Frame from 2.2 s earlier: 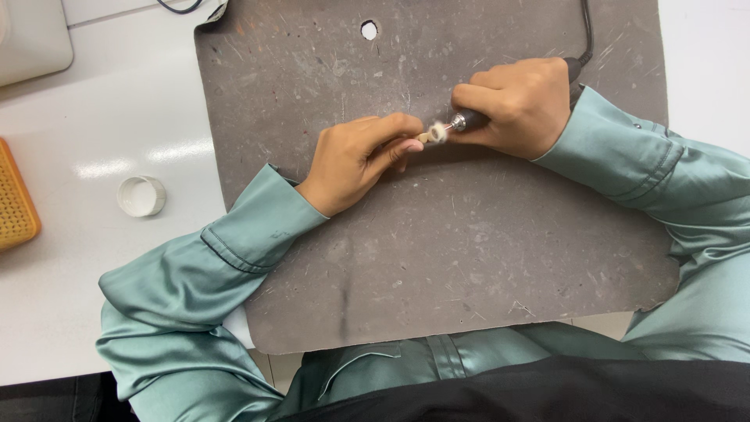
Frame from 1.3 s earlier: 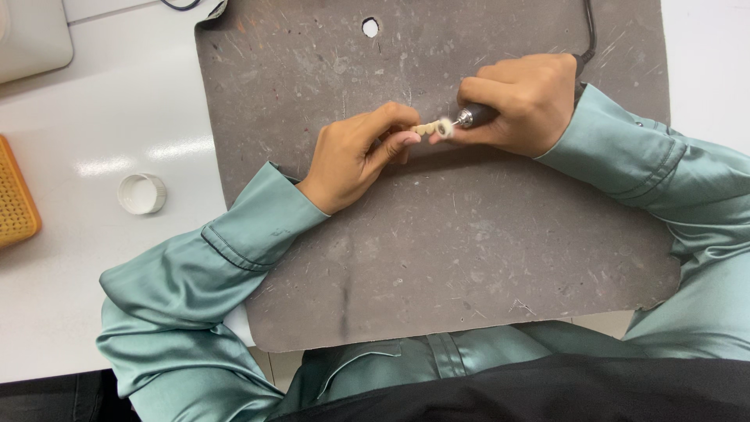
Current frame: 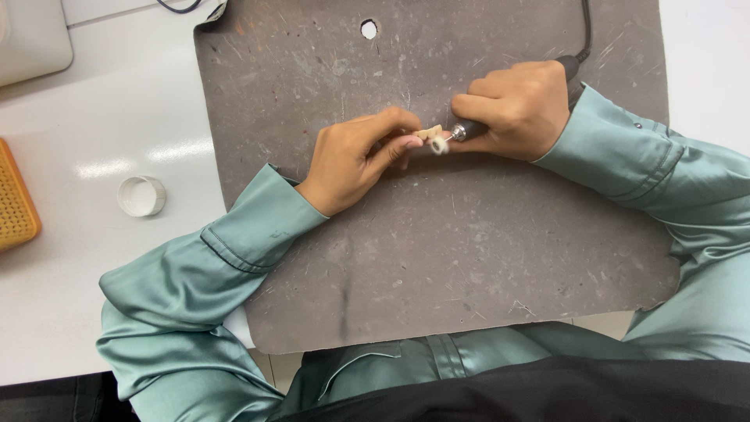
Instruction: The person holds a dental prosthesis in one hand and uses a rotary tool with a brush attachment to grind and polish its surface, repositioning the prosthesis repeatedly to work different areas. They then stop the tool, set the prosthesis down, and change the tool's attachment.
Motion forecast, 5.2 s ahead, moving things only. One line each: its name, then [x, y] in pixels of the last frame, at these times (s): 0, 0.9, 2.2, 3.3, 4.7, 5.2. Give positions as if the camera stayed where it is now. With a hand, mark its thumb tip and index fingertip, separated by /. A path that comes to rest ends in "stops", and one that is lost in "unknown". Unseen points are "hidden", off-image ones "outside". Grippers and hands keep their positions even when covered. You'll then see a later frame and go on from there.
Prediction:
left hand: [417, 140]/[417, 132] [416, 143]/[421, 132] [424, 154]/[426, 137] [422, 146]/[416, 138] [416, 135]/[417, 129] [423, 148]/[412, 143]
right hand: [440, 149]/[474, 114] [438, 147]/[472, 108] [437, 129]/[467, 104] [435, 145]/[474, 111] stops

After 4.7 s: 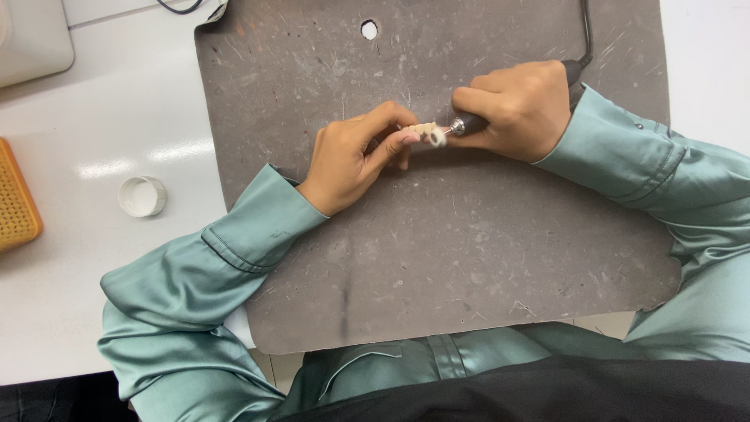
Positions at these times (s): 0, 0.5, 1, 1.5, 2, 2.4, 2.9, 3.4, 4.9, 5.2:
beige dental prosthesis: [420, 129] [419, 137] [418, 135] [419, 133] [418, 125] [416, 124] [418, 131] [428, 143] [428, 135] [425, 141]
black rotary tool with white brush: [471, 123] [467, 121] [466, 121] [468, 123] [464, 134] [493, 146] [491, 161] [498, 146] [489, 153] [475, 136]
left hand: [416, 135]/[417, 129] [423, 148]/[412, 143] [422, 145]/[411, 140] [420, 143]/[414, 139] [412, 132]/[413, 127] [410, 129]/[413, 125] [412, 137]/[419, 139] [419, 157]/[424, 149] [421, 153]/[422, 150] [422, 158]/[418, 156]
right hand: [436, 147]/[475, 115] [436, 145]/[472, 110] [436, 140]/[470, 112] [436, 145]/[472, 110] [436, 150]/[466, 119] [446, 140]/[431, 112] [453, 136]/[428, 130] [450, 145]/[445, 120] [448, 146]/[451, 132] [438, 156]/[463, 118]

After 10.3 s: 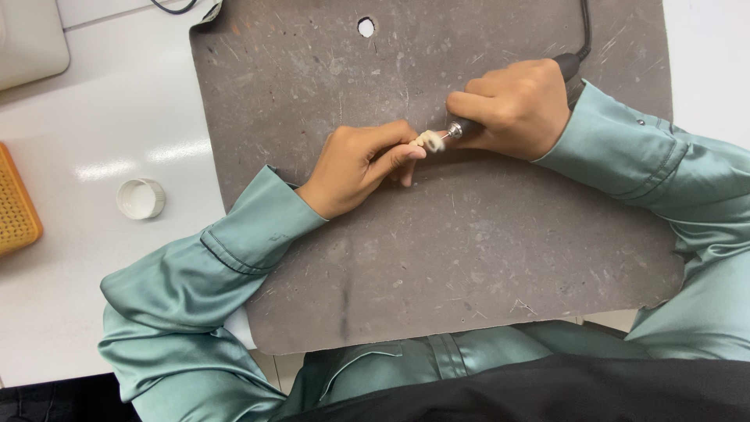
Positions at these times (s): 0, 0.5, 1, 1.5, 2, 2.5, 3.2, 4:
black rotary tool with white brush: [468, 127] [465, 123] [470, 120] [470, 119] [470, 120] [471, 120] [472, 118] [480, 144]
left hand: [422, 152]/[416, 158] [424, 156]/[410, 162] [422, 150]/[416, 154] [419, 144]/[418, 146] [417, 145]/[415, 144] [418, 144]/[415, 145] [417, 142]/[418, 144] [412, 134]/[412, 147]
right hand: [437, 154]/[474, 115] [438, 151]/[470, 115] [439, 144]/[472, 109] [440, 141]/[468, 106] [438, 142]/[468, 107] [438, 143]/[469, 108] [438, 140]/[470, 105] [444, 135]/[418, 123]

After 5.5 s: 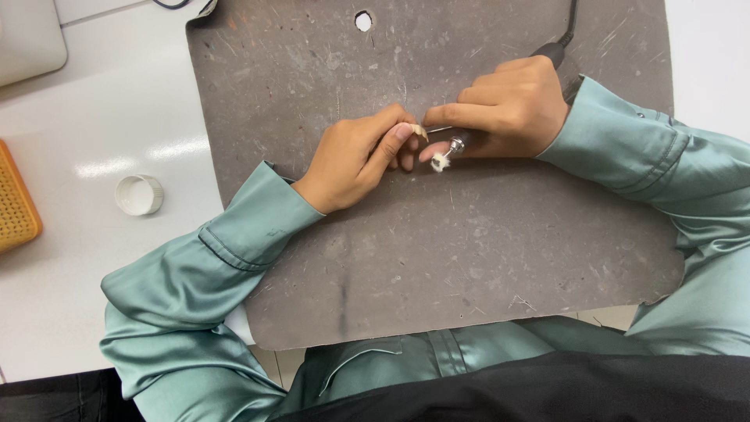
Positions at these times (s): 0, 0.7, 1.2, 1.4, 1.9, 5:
beige dental prosthesis: [417, 130] [417, 117] [424, 121] [420, 118] [420, 120] [420, 112]
left hand: [406, 126]/[412, 141] [405, 120]/[422, 113] [402, 123]/[412, 116] [402, 122]/[397, 116] [408, 130]/[419, 108] [409, 122]/[408, 112]
right hand: [432, 155]/[435, 122] [434, 132]/[442, 118] [430, 138]/[441, 121] [431, 137]/[440, 121] [435, 127]/[441, 108] unknown

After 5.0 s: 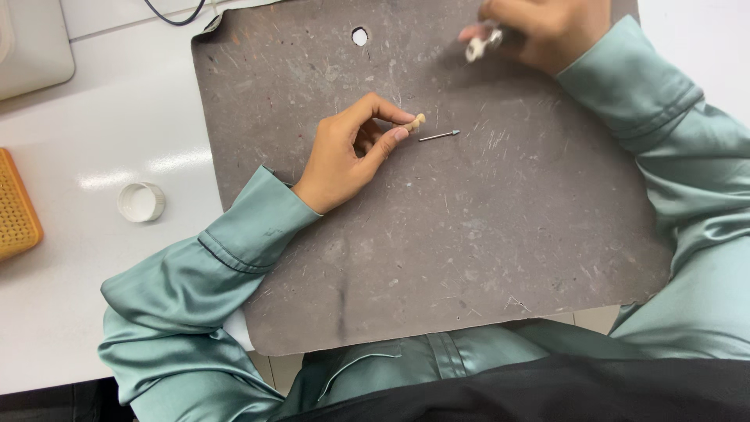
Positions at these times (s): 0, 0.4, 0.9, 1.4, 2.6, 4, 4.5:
beige dental prosthesis: [415, 122] [420, 129] [423, 132] [422, 137] [421, 140] [424, 145] [426, 145]
left hand: [404, 131]/[403, 123] [407, 142]/[404, 130] [406, 142]/[409, 128] [407, 146]/[413, 133] [410, 147]/[415, 136] [412, 151]/[412, 139] [412, 151]/[408, 142]

